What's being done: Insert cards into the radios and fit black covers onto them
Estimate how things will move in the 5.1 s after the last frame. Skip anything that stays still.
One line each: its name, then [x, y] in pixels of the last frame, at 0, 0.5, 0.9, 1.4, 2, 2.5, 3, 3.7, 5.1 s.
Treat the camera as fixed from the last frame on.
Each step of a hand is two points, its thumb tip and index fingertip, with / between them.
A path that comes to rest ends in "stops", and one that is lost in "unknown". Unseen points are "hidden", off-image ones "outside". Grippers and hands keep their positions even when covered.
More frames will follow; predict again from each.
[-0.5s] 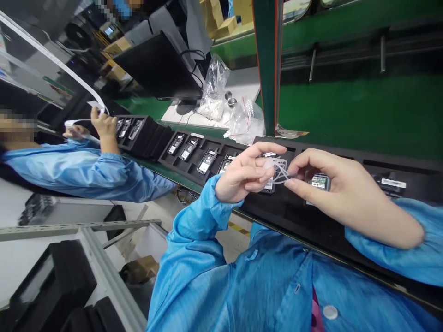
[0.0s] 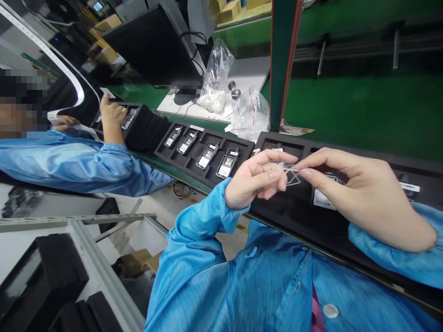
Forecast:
bunch of white rectangular gaskets: [289, 173] [273, 171] [245, 156] [234, 164] [245, 170] [251, 173] [250, 165] [251, 167] [246, 157]
white rectangular gasket: hidden hidden [274, 178] [269, 166] [269, 166] [269, 166] [269, 165] [270, 165] [274, 163]
left hand: [285, 172]/[294, 162] [267, 171]/[274, 160] [245, 159]/[245, 139] [249, 180]/[257, 175] [263, 192]/[266, 167] [268, 193]/[264, 169] [268, 187]/[265, 160] [268, 189]/[264, 163] [258, 180]/[274, 162]
right hand: [301, 170]/[296, 172] [278, 172]/[288, 180] [278, 172]/[281, 172] [276, 163]/[277, 166] [277, 161]/[279, 158] [283, 184]/[279, 174] [281, 179]/[279, 163] [282, 183]/[279, 165] outside

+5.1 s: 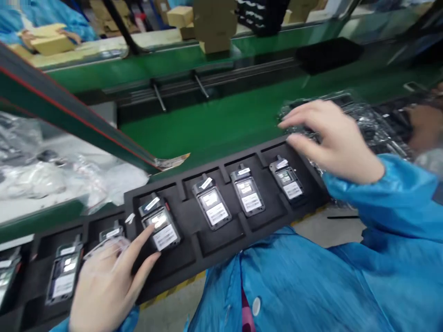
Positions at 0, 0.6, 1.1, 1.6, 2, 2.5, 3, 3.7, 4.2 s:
bunch of white rectangular gaskets: [107, 251] [179, 209] [258, 161] [260, 158] [260, 158] [260, 158] [261, 162] [216, 165] [217, 162]
black back cover: hidden [327, 139] [331, 133] [293, 178] [292, 179] stops
black back cover: hidden hidden hidden [348, 158] [348, 158] [348, 158] [348, 158] [350, 159] [282, 174]
left hand: [152, 252]/[154, 223] [213, 221]/[212, 196] [270, 179]/[272, 165] [266, 170]/[274, 162] [265, 171]/[273, 162] [268, 170]/[273, 162] [270, 174]/[279, 166] [234, 182]/[237, 169] [233, 178]/[239, 170]
right hand: [290, 139]/[284, 127] [326, 136]/[335, 134] [331, 132]/[337, 116] [294, 175]/[284, 165] [292, 175]/[281, 166] [292, 177]/[281, 168] [289, 182]/[281, 159] [351, 158]/[365, 151] [286, 177]/[283, 151]

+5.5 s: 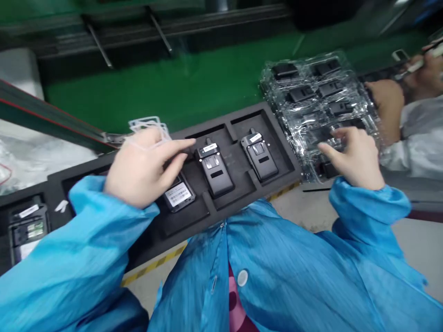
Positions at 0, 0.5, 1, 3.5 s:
bunch of white rectangular gaskets: [147, 132] [95, 153] [110, 153] [11, 222]
black back cover: [331, 168] [339, 166] hidden [134, 226]
left hand: [185, 155]/[193, 142] [146, 174]/[153, 158] [151, 176]/[154, 161] [67, 219]/[79, 197]
right hand: [317, 148]/[331, 136] [337, 163]/[353, 163] unknown

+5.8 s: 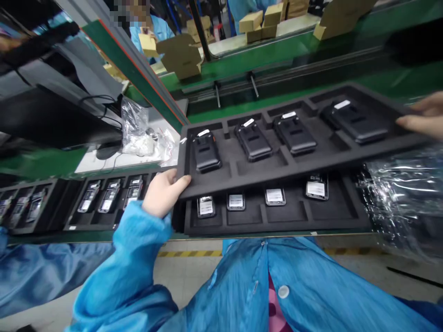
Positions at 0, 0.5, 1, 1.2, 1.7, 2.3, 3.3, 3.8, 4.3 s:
bunch of white rectangular gaskets: hidden hidden hidden [244, 129] [266, 171] [273, 171] [279, 147] [280, 139] [309, 198]
white rectangular gasket: hidden hidden hidden hidden hidden hidden hidden [334, 160] [340, 180]
black back cover: [359, 122] [304, 95] [302, 99] [302, 99] [302, 99] [302, 99] [302, 99] [302, 99] hidden
black back cover: [296, 136] [278, 101] stops
black back cover: [254, 141] [256, 108] [260, 108] stops
black back cover: [206, 154] [230, 113] [238, 114] stops
black foam tray: [284, 140] [271, 108] stops
black handheld radio: [206, 152] [230, 115] [238, 114] stops
black handheld radio: [253, 139] [256, 108] [260, 107] stops
black handheld radio: [295, 134] [277, 102] stops
black handheld radio: [356, 120] [304, 94] [302, 98] [302, 98] [302, 98] [302, 98] [302, 98] [302, 98] hidden
left hand: [192, 175]/[189, 181] [223, 133]/[216, 137] unknown

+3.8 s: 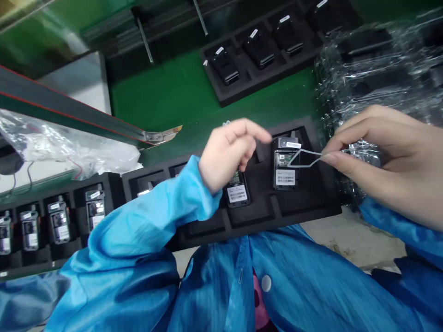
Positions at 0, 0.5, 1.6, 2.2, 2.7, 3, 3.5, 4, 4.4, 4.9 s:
bunch of white rectangular gaskets: [227, 125] [277, 191] [270, 185] [270, 185] [266, 178] [267, 176] [264, 175] [265, 177] [234, 198] [215, 236]
white rectangular gasket: [305, 159] [313, 172] [282, 168] stops
left hand: [256, 144]/[270, 143] [288, 217]/[291, 185] [287, 214]/[285, 181] [289, 215]/[281, 179] [290, 213]/[279, 170] [289, 208]/[277, 168] [289, 208]/[276, 168] [287, 214]/[277, 174] [260, 241]/[258, 227] [214, 285]/[207, 295]
right hand: [324, 156]/[328, 158] [330, 170]/[330, 168] [292, 159]/[294, 164] [298, 165]/[299, 160] [304, 185]/[294, 168] [301, 182]/[292, 164] [302, 185]/[291, 167] [298, 188]/[287, 172] [291, 183]/[279, 168] [236, 232]/[231, 225]

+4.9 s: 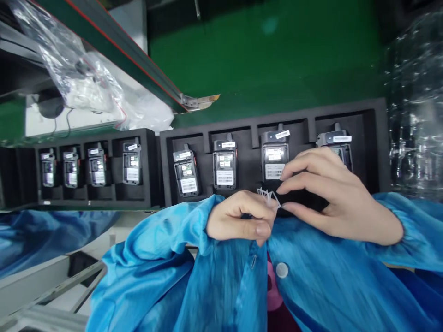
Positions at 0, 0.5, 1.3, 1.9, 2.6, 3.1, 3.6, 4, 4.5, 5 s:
bunch of white rectangular gaskets: [269, 198] [257, 201] [253, 165] [253, 157] [254, 159] [256, 147] [253, 147] [228, 166] [205, 190] [201, 191]
white rectangular gasket: hidden [269, 205] [268, 152] [269, 148] [271, 150] [272, 150] [271, 153] [262, 153] hidden hidden
left hand: [284, 237]/[259, 250] [259, 187]/[272, 202] [266, 188]/[263, 173] [267, 187]/[268, 159] [268, 189]/[270, 160] [275, 181]/[268, 148] [274, 180]/[267, 148] [235, 184]/[250, 156] [210, 221]/[223, 169] [199, 207]/[211, 152]
right hand: [285, 201]/[284, 192] [285, 203]/[283, 208] [281, 153]/[283, 154] [284, 150]/[286, 151] [297, 172]/[284, 162] [288, 169]/[284, 148] [287, 175]/[285, 148] [285, 178]/[281, 163] [208, 183]/[209, 178] [214, 188]/[210, 186]

